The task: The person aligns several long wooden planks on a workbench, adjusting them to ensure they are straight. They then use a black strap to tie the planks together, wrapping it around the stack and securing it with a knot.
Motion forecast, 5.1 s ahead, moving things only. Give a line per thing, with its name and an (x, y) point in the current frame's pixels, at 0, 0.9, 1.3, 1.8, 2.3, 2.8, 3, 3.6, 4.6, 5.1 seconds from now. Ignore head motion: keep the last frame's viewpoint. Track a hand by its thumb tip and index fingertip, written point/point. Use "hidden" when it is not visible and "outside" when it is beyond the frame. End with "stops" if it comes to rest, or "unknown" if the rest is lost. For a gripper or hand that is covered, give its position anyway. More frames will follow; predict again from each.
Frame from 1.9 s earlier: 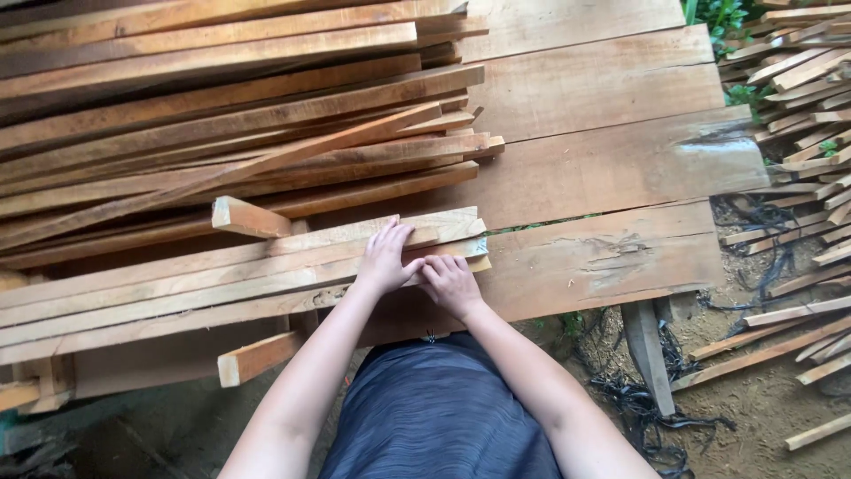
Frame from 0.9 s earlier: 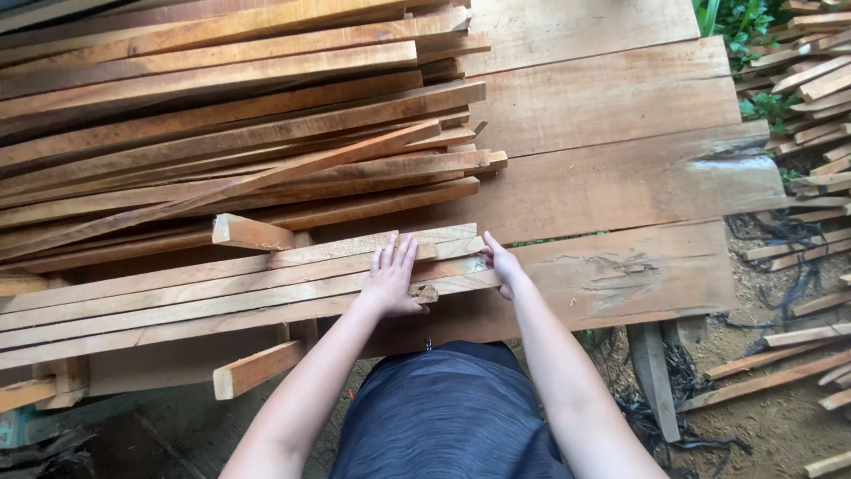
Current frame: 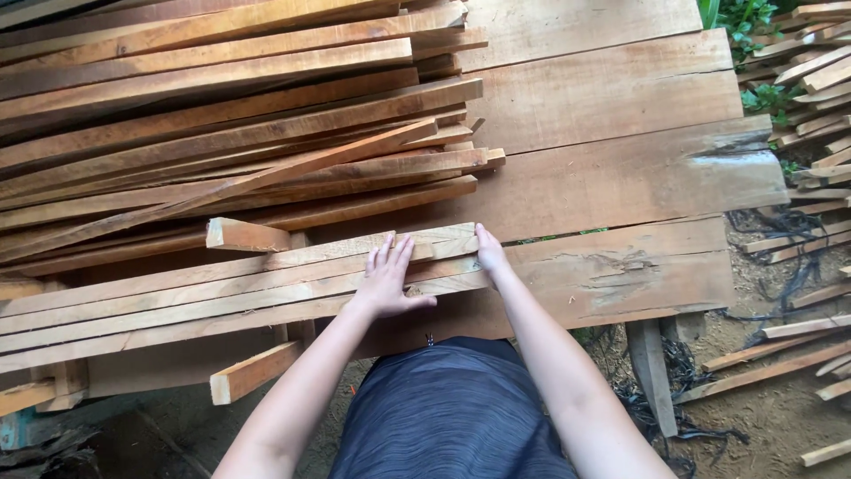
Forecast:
left hand: (434, 304)/(411, 241) (420, 241)/(415, 234) (490, 227)/(487, 212) (446, 245)/(441, 232) (469, 243)/(465, 228) (467, 241)/(466, 221) (444, 231)/(449, 220) (452, 259)/(452, 241) (422, 258)/(410, 226) (392, 311)/(389, 268)
right hand: (475, 223)/(470, 231) (483, 207)/(461, 217) (484, 211)/(468, 222) (487, 208)/(458, 222) (473, 203)/(452, 220) (468, 205)/(459, 219) (478, 205)/(460, 219) (477, 206)/(456, 215) (478, 210)/(456, 222) (472, 205)/(469, 223)

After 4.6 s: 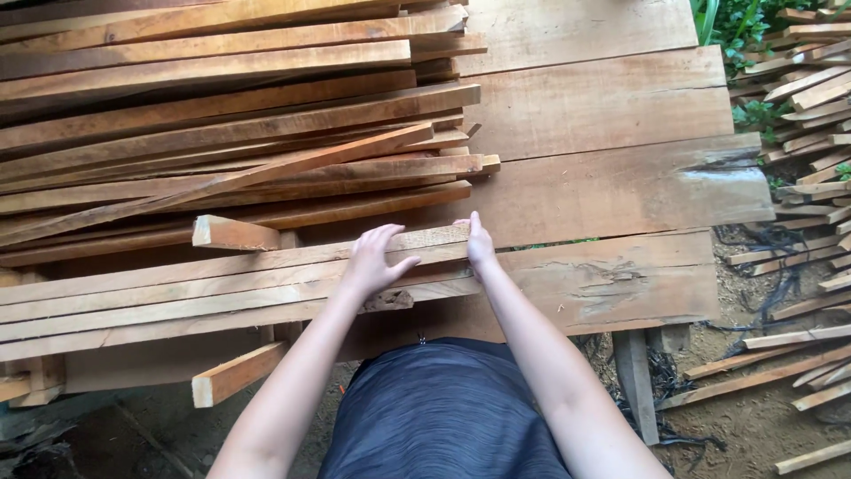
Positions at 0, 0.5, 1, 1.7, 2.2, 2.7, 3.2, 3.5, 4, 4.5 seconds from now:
bundle of long pale wooden planks: (153, 293) (162, 294) (152, 295) (155, 299) (163, 296) (160, 292) (155, 293) (152, 301) (111, 299) (117, 300)
long wooden plank with a knotted end: (133, 333) (150, 330) (173, 334) (179, 345) stops
left hand: (415, 259)/(404, 226) (382, 311)/(381, 268) (470, 300)/(470, 255) (429, 290)/(408, 235) (414, 286)/(400, 228) (420, 301)/(408, 237) (415, 284)/(399, 230) (409, 288)/(397, 233) (286, 294)/(288, 276) (243, 322)/(216, 266)
right hand: (474, 211)/(451, 223) (468, 207)/(463, 224) (486, 222)/(480, 230) (493, 225)/(477, 232) (474, 212)/(455, 218) (484, 213)/(462, 219) (476, 212)/(455, 225) (475, 205)/(467, 227) (318, 266)/(329, 245) (289, 292)/(309, 256)

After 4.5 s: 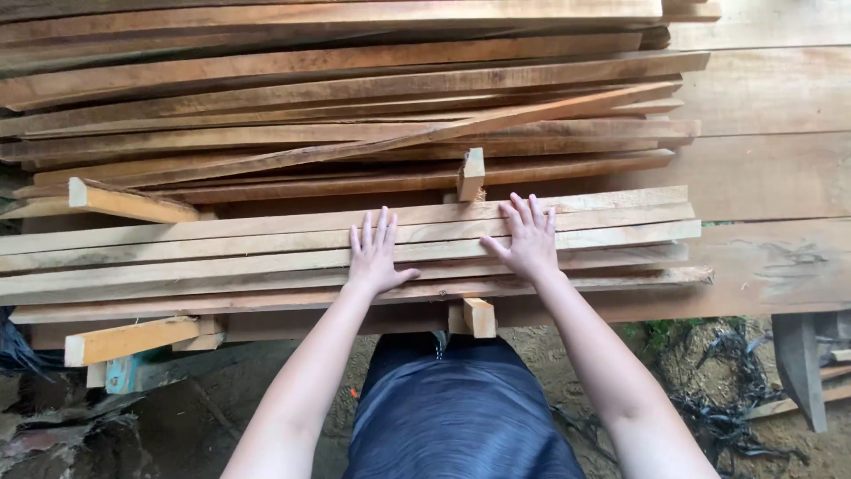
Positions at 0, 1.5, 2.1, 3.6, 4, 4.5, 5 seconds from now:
long wooden plank with a knotted end: (339, 297) (339, 297) (339, 297) (339, 295) (347, 286) stops
left hand: (416, 274)/(393, 216) (298, 294)/(289, 247) (293, 293)/(292, 257) (268, 312)/(264, 291) (270, 304)/(258, 274) (276, 306)/(274, 257) (279, 307)/(280, 289)
right hand: (482, 239)/(500, 205) (328, 293)/(314, 240) (326, 292)/(302, 251) (334, 304)/(319, 285) (324, 293)/(318, 281) (342, 296)/(334, 275) (334, 298)/(331, 282)

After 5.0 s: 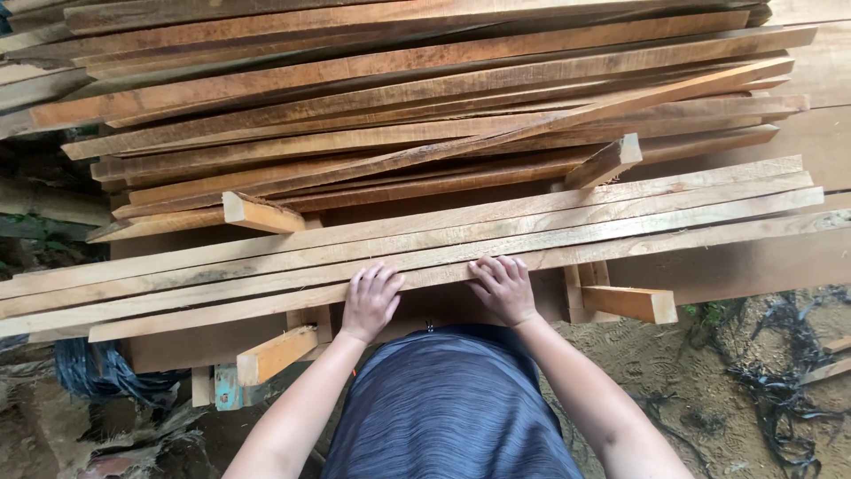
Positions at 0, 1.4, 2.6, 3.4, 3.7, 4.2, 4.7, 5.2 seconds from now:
bundle of long pale wooden planks: (415, 243) (415, 243) (449, 244) (419, 240) (426, 240) (445, 235) (457, 255) (487, 244)
long wooden plank with a knotted end: (476, 269) (471, 266) (490, 262) (463, 258) (467, 258) (492, 261) (488, 279) (514, 271)
left hand: (400, 296)/(404, 278) (386, 297)/(393, 256) (381, 258)/(394, 264) (361, 268)/(387, 257) (346, 255)/(370, 257) (423, 269)/(429, 288) (558, 224)/(517, 211) (552, 234)/(520, 224)
right hand: (468, 281)/(469, 264) (432, 282)/(430, 270) (417, 247)/(451, 236) (406, 232)/(419, 216) (408, 240)/(423, 229) (449, 225)/(450, 226) (577, 248)/(552, 263) (621, 234)/(579, 248)

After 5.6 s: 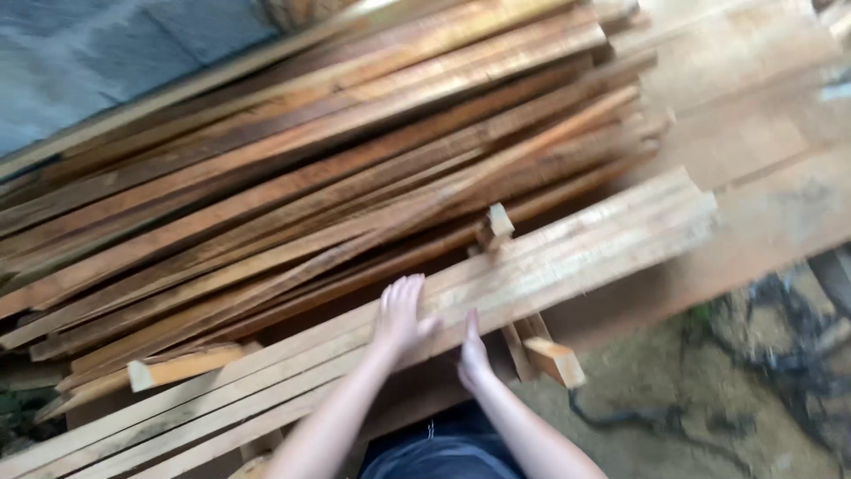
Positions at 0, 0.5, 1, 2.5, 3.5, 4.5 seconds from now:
bundle of long pale wooden planks: (366, 342) (355, 358) (345, 355) (259, 384) (230, 384) (239, 384)
long wooden plank with a knotted end: (399, 359) (400, 372) (383, 370) (299, 400) (269, 401) (292, 392)
left hand: (439, 319)/(422, 276) (318, 415)/(301, 370) (312, 410)/(304, 363) outside (89, 462)/(160, 442) (106, 442)/(163, 438)
right hand: (475, 302)/(462, 321) (383, 404)/(378, 343) (403, 367)/(371, 329) (170, 439)/(132, 418) (93, 436)/(158, 385) (115, 439)/(149, 390)

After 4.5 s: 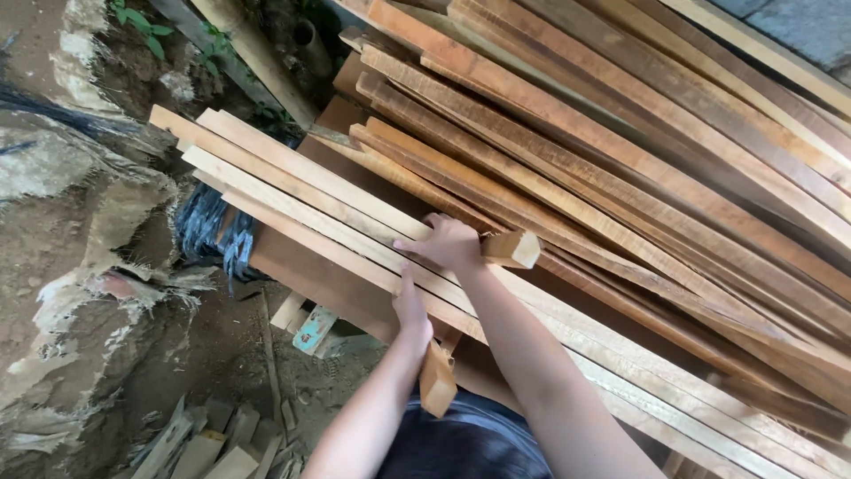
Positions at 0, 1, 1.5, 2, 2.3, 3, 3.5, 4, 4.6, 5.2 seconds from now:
bundle of long pale wooden planks: (516, 317) (568, 366) (591, 377) (613, 393) (619, 396) (616, 408) (680, 439) (733, 460) (759, 458) (763, 455)
long wooden plank with a knotted end: (543, 367) (580, 405) (605, 420) (600, 415) (585, 406) (561, 400) stops
left hand: (409, 256)/(407, 278) (423, 277)/(416, 283) (589, 401)/(581, 334) (610, 435)/(657, 388) (603, 432)/(649, 382) outside/(736, 464) outside/(830, 463) outside outside outside
right hand: (397, 250)/(425, 228) (522, 383)/(545, 353) (567, 404)/(599, 375) (682, 445)/(737, 430) (686, 442)/(735, 427) (720, 445)/(723, 419) outside outside outside outside

